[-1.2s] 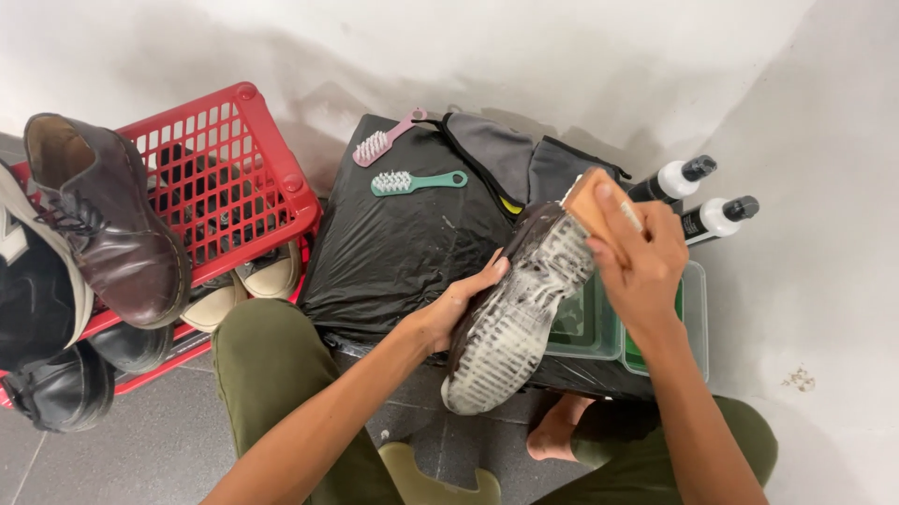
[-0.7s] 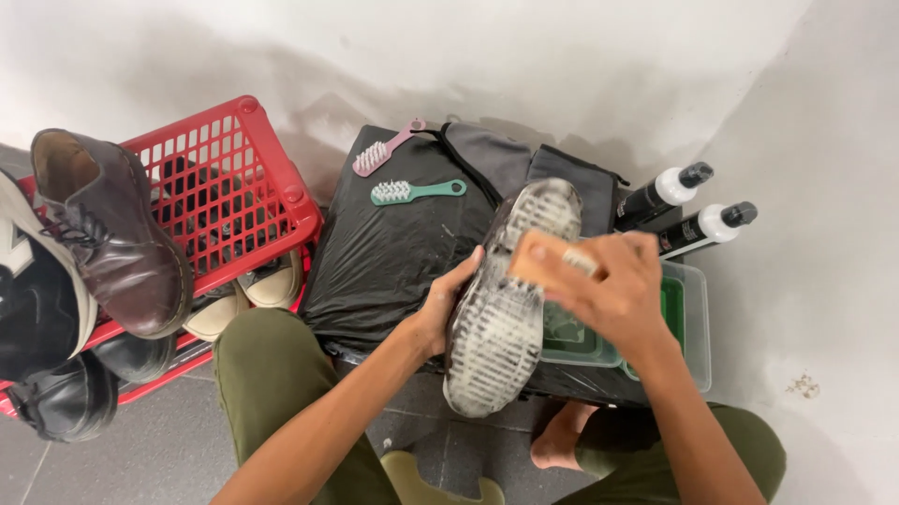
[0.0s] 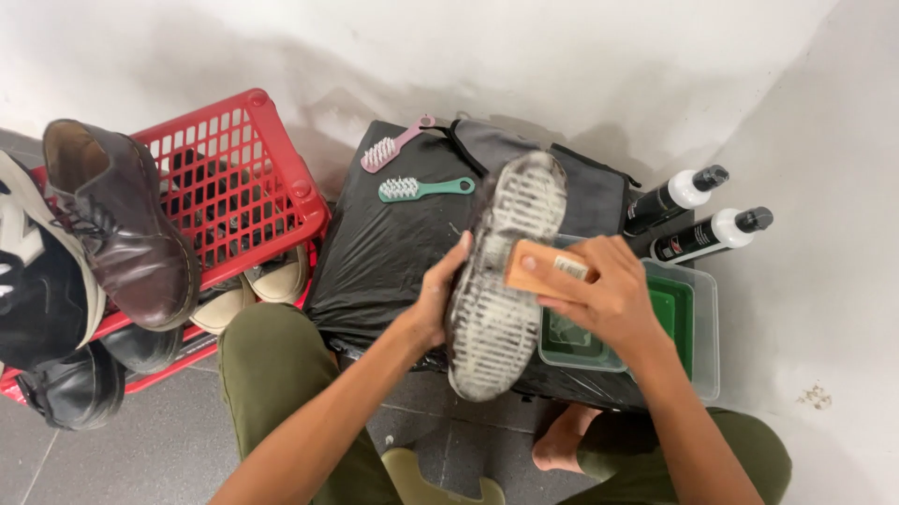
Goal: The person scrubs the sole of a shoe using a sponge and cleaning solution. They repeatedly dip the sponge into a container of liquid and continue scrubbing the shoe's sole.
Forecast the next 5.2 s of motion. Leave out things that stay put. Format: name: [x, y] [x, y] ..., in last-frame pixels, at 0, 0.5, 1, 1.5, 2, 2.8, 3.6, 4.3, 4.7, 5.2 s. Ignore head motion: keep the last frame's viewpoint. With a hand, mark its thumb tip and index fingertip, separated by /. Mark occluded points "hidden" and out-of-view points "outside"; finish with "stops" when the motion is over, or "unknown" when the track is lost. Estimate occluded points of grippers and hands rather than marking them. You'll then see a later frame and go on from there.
dark leather shoe with soapy ridged sole: [503, 276] [489, 250] [474, 236] [514, 301] [520, 295] [510, 282] [523, 304] [517, 286] stops
wooden block scrub brush: [551, 271] [542, 290] [546, 294] [582, 271] [617, 236] [586, 264] [593, 242] [530, 288] [510, 311] [572, 270]
left hand: [473, 230]/[518, 248] [450, 205]/[504, 220] [445, 194]/[481, 203] [514, 250]/[525, 241] [515, 247]/[511, 233] [505, 233]/[522, 246] [510, 247]/[530, 253] [503, 238]/[520, 240] [496, 240]/[496, 235] [512, 244]/[531, 250]
right hand: [540, 298]/[533, 265] [535, 314]/[522, 284] [538, 318]/[526, 288] [567, 299]/[568, 261] [602, 261]/[617, 211] [570, 283]/[575, 248] [578, 270]/[582, 234] [522, 311]/[514, 283] [499, 332]/[491, 309] [558, 293]/[550, 261]

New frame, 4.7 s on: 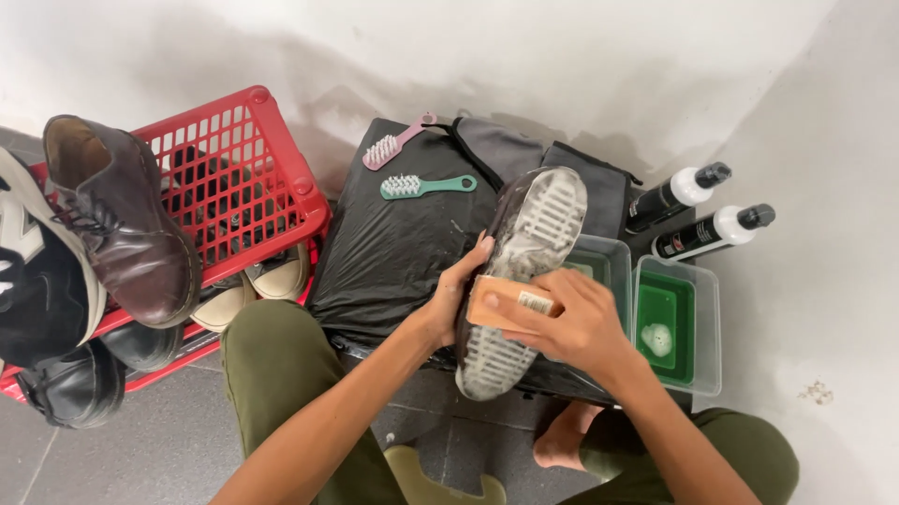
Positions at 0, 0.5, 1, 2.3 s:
dark leather shoe with soapy ridged sole: [520, 278] [520, 279] [508, 268] [503, 243]
wooden block scrub brush: [513, 304] [575, 263] [542, 313] [535, 278]
left hand: [499, 233]/[498, 229] [515, 238]/[533, 245] [475, 220]/[519, 239] [464, 208]/[517, 227]
right hand: [501, 325]/[494, 302] [561, 287]/[553, 255] [532, 339]/[520, 310] [525, 300]/[522, 276]

